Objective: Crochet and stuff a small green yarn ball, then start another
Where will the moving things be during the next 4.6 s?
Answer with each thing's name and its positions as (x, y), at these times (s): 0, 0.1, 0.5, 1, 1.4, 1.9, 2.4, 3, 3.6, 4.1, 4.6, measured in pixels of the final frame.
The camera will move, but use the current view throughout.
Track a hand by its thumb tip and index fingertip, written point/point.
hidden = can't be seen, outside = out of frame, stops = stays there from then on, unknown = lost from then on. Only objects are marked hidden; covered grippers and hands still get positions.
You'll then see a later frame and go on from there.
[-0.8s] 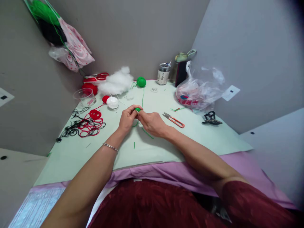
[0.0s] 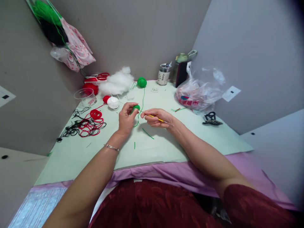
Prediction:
small green crocheted piece: (136, 108) (136, 107) (138, 109) (139, 109) (138, 110) (135, 105) (128, 105) (133, 130) (133, 135) (115, 132) (111, 132)
yellow-handled crochet hook: (157, 118) (156, 123) (156, 119) (158, 118) (158, 119) (158, 120) (155, 110) (148, 135) (157, 135) (166, 136) (178, 128)
left hand: (138, 109)/(137, 105) (138, 109)/(137, 105) (141, 110)/(140, 106) (143, 109)/(142, 107) (141, 110)/(141, 109) (135, 106)/(135, 102) (132, 106)/(125, 103) (136, 130)/(130, 128) (137, 134)/(134, 131) (116, 130)/(114, 129) (113, 130)/(110, 129)
right hand: (143, 115)/(142, 119) (142, 119)/(141, 124) (142, 112)/(142, 117) (144, 111)/(143, 115) (140, 115)/(142, 119) (141, 114)/(138, 121) (138, 110)/(140, 110) (134, 132)/(140, 140) (136, 143)/(139, 150) (151, 134)/(149, 140) (175, 104)/(173, 110)

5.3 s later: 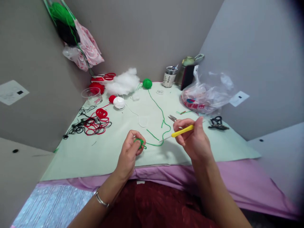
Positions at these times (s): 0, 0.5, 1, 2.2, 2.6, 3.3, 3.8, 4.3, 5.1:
small green crocheted piece: (140, 143) (141, 142) (141, 142) (147, 146) (150, 147) (150, 149) stops
yellow-handled crochet hook: (183, 131) (175, 137) (172, 144) (173, 142) (174, 142) (179, 141) (178, 139) (181, 137) (178, 140)
left hand: (143, 140)/(141, 139) (143, 139)/(144, 140) (143, 139)/(143, 139) (150, 141)/(148, 140) (154, 143)/(151, 144) (153, 145)/(152, 147) (155, 146)/(153, 147) stops
right hand: (201, 113)/(178, 126) (188, 124)/(176, 138) (162, 143)/(162, 143) (166, 139)/(159, 140) (166, 139)/(159, 139) (171, 139)/(164, 142) (171, 138)/(163, 141) (175, 135)/(168, 138) (172, 138)/(165, 142)

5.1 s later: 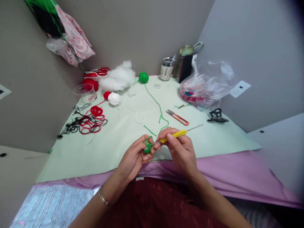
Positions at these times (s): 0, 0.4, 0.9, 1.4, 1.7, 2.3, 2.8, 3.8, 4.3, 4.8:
small green crocheted piece: (148, 147) (148, 147) (149, 146) (150, 145) (150, 144) (170, 141) (172, 146) (154, 137) (150, 133) (150, 133)
yellow-handled crochet hook: (174, 136) (167, 139) (170, 141) (171, 142) (167, 148) (185, 144) (185, 145) (170, 142) (164, 141) (168, 138)
left hand: (151, 145)/(151, 145) (151, 141)/(150, 143) (151, 141)/(152, 141) (152, 140)/(151, 139) (152, 140)/(149, 137) (155, 128)/(161, 123) (162, 136)/(168, 143) (153, 142)/(152, 143) (150, 134)/(141, 113) (151, 137)/(144, 114)
right hand: (167, 134)/(161, 138) (165, 137)/(160, 145) (159, 140)/(152, 141) (159, 139)/(151, 139) (154, 143)/(147, 140) (174, 138)/(166, 136) (176, 145)/(167, 142) (155, 133)/(149, 134) (154, 131)/(145, 126) (159, 132)/(152, 122)

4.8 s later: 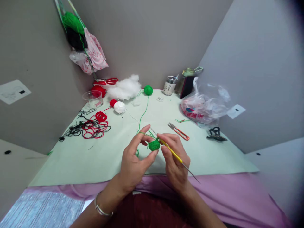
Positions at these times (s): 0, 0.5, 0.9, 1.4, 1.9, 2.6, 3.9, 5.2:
small green crocheted piece: (154, 145) (154, 148) (161, 156) (157, 154) (158, 152) (158, 153) (158, 158) (161, 158)
yellow-handled crochet hook: (172, 151) (181, 152) (185, 160) (183, 156) (186, 159) (187, 160) (193, 152) (178, 189)
left hand: (155, 149)/(150, 126) (157, 153)/(148, 125) (162, 162)/(157, 133) (159, 158)/(153, 132) (158, 156)/(151, 129) (157, 156)/(153, 129) (158, 161)/(161, 139) (163, 161)/(158, 139)
right hand: (163, 145)/(158, 135) (168, 148)/(164, 144) (165, 151)/(162, 146) (168, 150)/(163, 148) (170, 151)/(166, 149) (171, 152)/(167, 150) (179, 154)/(172, 155) (164, 163)/(156, 161)

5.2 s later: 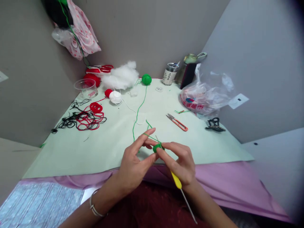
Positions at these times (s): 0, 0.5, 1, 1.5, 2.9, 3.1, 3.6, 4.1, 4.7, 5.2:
small green crocheted piece: (158, 149) (155, 150) (156, 151) (151, 151) (152, 155) (151, 154) (154, 154) (151, 155) (151, 152) (155, 154)
yellow-handled crochet hook: (175, 179) (197, 160) (185, 152) (190, 144) (183, 153) (180, 168) (185, 175) (184, 142) (188, 144) (182, 148)
left hand: (160, 152)/(155, 130) (159, 155)/(155, 128) (159, 156)/(156, 131) (152, 152)/(156, 136) (153, 156)/(159, 141) (154, 156)/(154, 136) (157, 153)/(157, 136) (154, 160)/(156, 138) (154, 151)/(157, 139) (160, 158)/(157, 137)
right hand: (162, 154)/(153, 153) (174, 154)/(168, 150) (166, 147)/(160, 145) (180, 141)/(174, 142) (165, 155)/(158, 157) (160, 160)/(154, 157) (163, 159)/(155, 156) (176, 143)/(169, 147) (177, 142)/(171, 144) (167, 147)/(161, 147)

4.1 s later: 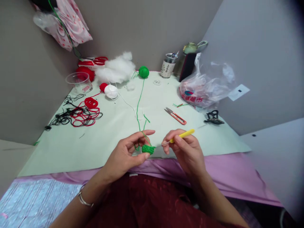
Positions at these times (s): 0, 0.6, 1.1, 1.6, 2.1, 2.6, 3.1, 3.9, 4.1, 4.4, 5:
yellow-handled crochet hook: (182, 136) (186, 138) (180, 141) (179, 134) (178, 134) (177, 136) (178, 169) (184, 138) (180, 141) (172, 169) (185, 147)
left hand: (151, 154)/(154, 132) (151, 146)/(154, 133) (157, 152)/(155, 131) (153, 153)/(157, 136) (152, 153)/(158, 138) (151, 155)/(157, 140) (155, 150)/(152, 132) (153, 155)/(153, 133) (156, 155)/(154, 133) (156, 153)/(155, 133) (150, 146)/(153, 132)
right hand: (174, 136)/(166, 141) (175, 136)/(168, 137) (164, 141)/(158, 141) (168, 138)/(160, 142) (166, 139)/(159, 144) (163, 141)/(157, 148) (157, 155)/(150, 153) (173, 140)/(166, 141) (165, 142)/(158, 144) (156, 153)/(150, 148) (168, 143)/(161, 141)

